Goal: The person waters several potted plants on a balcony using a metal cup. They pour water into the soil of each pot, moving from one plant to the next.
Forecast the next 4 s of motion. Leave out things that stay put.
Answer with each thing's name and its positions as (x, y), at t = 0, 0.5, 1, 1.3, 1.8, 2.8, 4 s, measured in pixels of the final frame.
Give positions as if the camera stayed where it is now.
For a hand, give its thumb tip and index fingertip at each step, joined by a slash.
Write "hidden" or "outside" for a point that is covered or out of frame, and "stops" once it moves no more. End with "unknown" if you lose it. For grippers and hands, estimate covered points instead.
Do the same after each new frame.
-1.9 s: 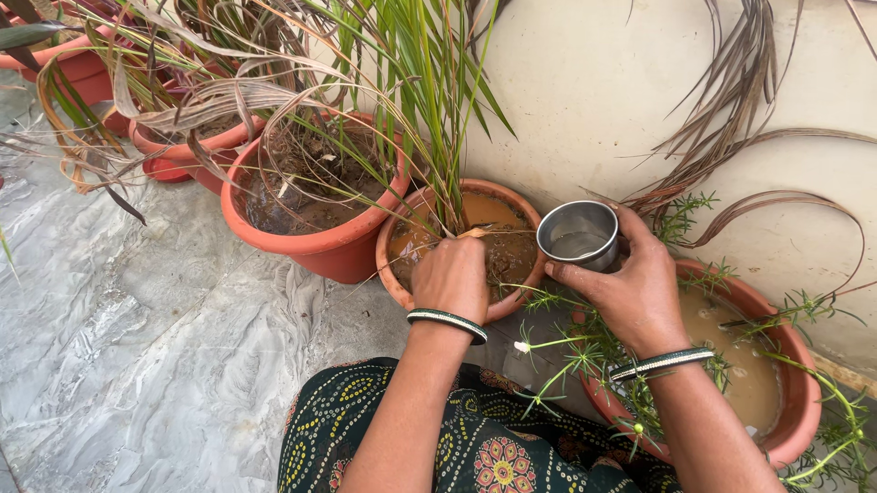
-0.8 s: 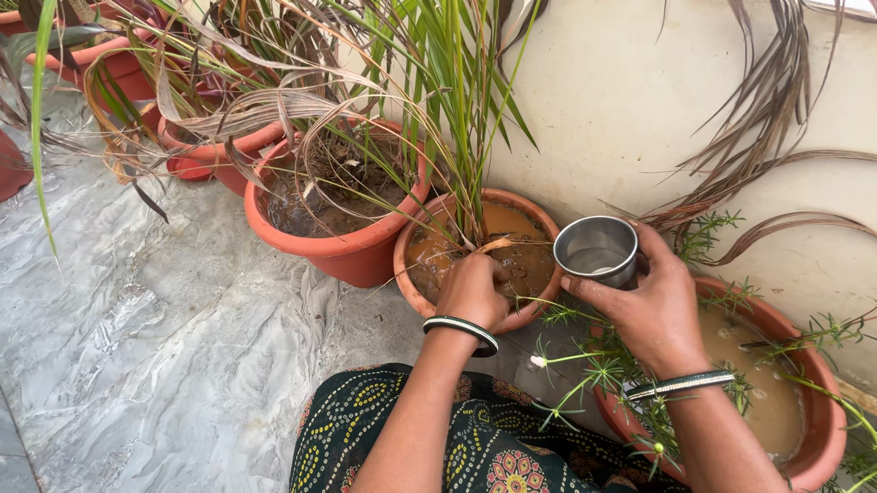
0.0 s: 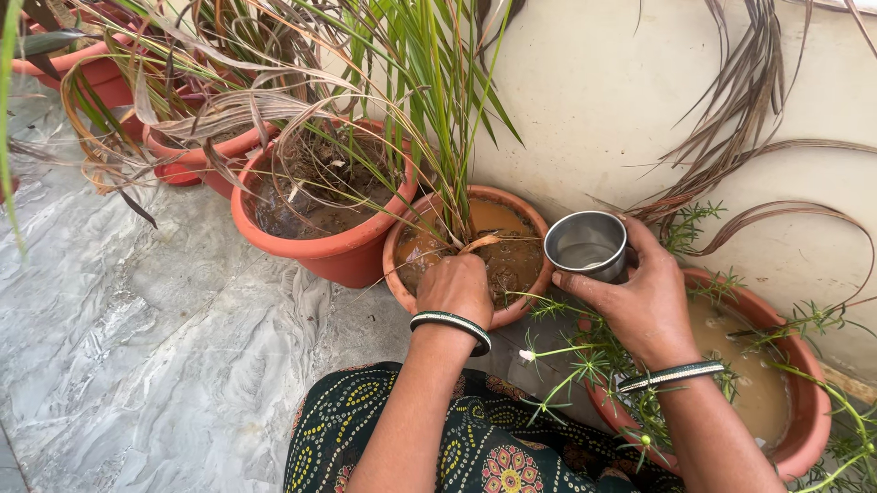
left hand: (484, 292)/(476, 282) (491, 307)/(480, 286) (501, 278)/(521, 246) (525, 303)/(524, 269) (535, 283)/(521, 268) (528, 298)/(517, 264) (503, 266)/(506, 253)

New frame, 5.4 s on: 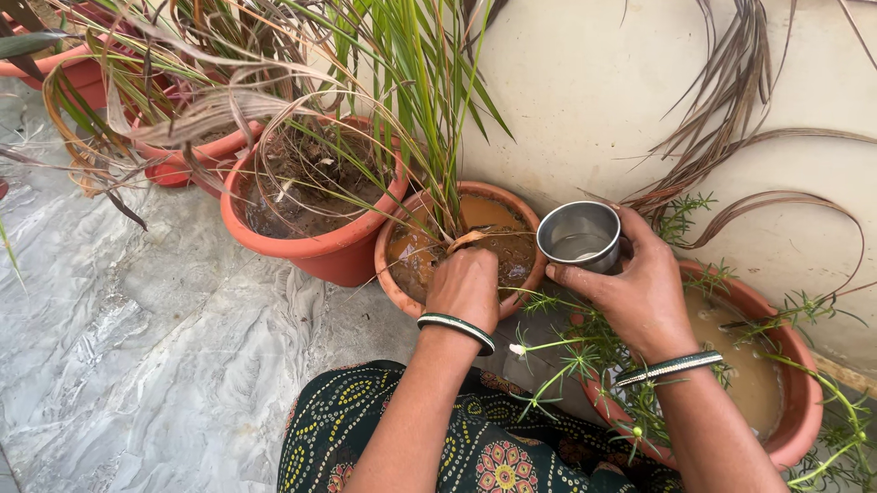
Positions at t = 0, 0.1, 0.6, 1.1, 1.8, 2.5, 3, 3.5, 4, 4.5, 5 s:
left hand: (513, 294)/(487, 281) (515, 297)/(491, 277) (492, 262)/(507, 245) (483, 266)/(500, 245) (533, 275)/(511, 261) (444, 269)/(447, 270) (455, 270)/(456, 268) (459, 277)/(459, 272) (470, 289)/(467, 277) (514, 291)/(507, 266) (519, 288)/(508, 260)

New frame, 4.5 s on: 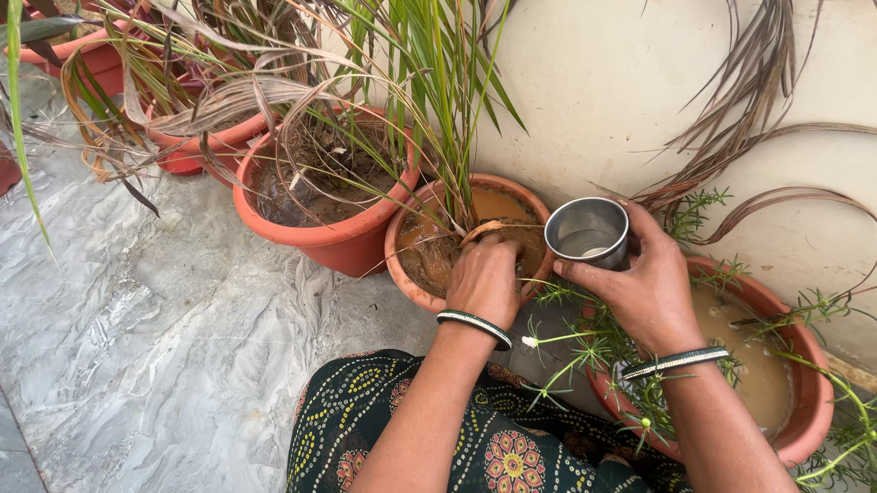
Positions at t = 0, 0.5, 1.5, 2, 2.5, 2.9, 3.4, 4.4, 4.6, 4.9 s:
left hand: (523, 284)/(518, 258) (529, 281)/(519, 252) (530, 284)/(516, 250) (531, 286)/(526, 270) (539, 275)/(542, 259) (537, 286)/(536, 261) (531, 282)/(538, 265) (519, 294)/(484, 276) (491, 271)/(492, 259) (516, 242)/(522, 221)

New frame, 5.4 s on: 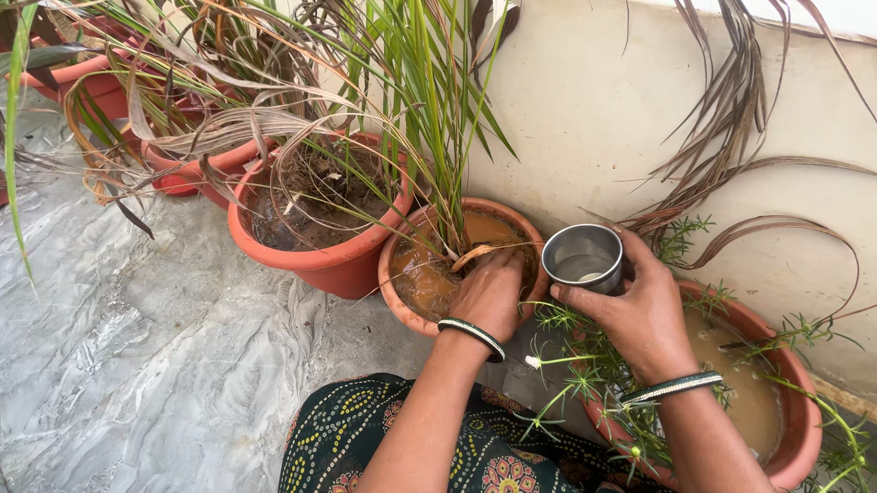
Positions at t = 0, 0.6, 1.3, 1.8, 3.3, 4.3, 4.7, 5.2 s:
left hand: (521, 299)/(519, 262) (531, 302)/(528, 276) (533, 310)/(532, 293) (518, 313)/(495, 294) (515, 302)/(495, 291) (514, 301)/(489, 291) (521, 313)/(518, 286) (504, 268)/(523, 243)

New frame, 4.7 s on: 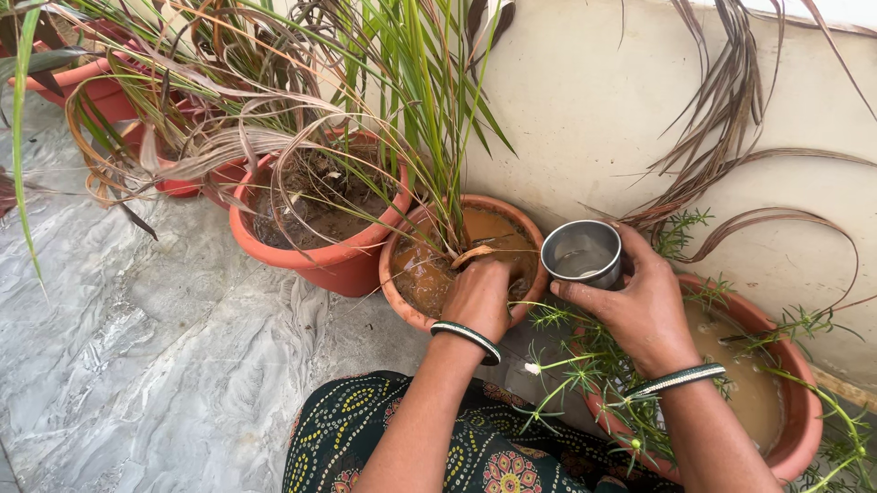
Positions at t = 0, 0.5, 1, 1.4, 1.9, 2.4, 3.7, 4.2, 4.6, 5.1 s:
left hand: (521, 308)/(518, 282) (504, 263)/(523, 238) (499, 281)/(490, 275) (522, 307)/(509, 280) (505, 273)/(513, 254) (522, 299)/(501, 285) (522, 300)/(516, 280) (518, 307)/(487, 292) (519, 314)/(492, 299) (523, 306)/(523, 281)

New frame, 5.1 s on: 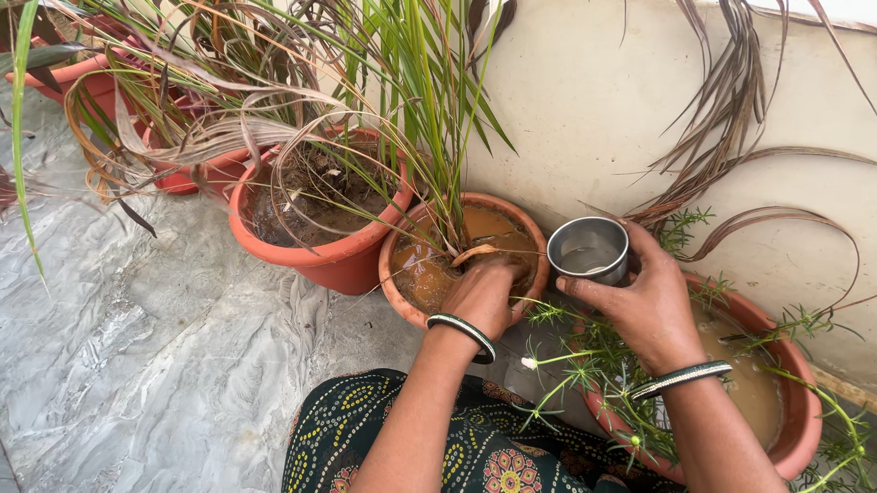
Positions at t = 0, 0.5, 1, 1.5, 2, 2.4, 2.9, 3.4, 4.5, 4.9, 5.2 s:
left hand: (522, 304)/(523, 279) (518, 305)/(501, 281) (507, 296)/(513, 272) (530, 300)/(521, 275) (522, 310)/(501, 291) (502, 278)/(521, 244) (514, 304)/(490, 284) (522, 311)/(487, 292) (518, 309)/(506, 300) (506, 278)/(505, 274) (524, 305)/(517, 275)

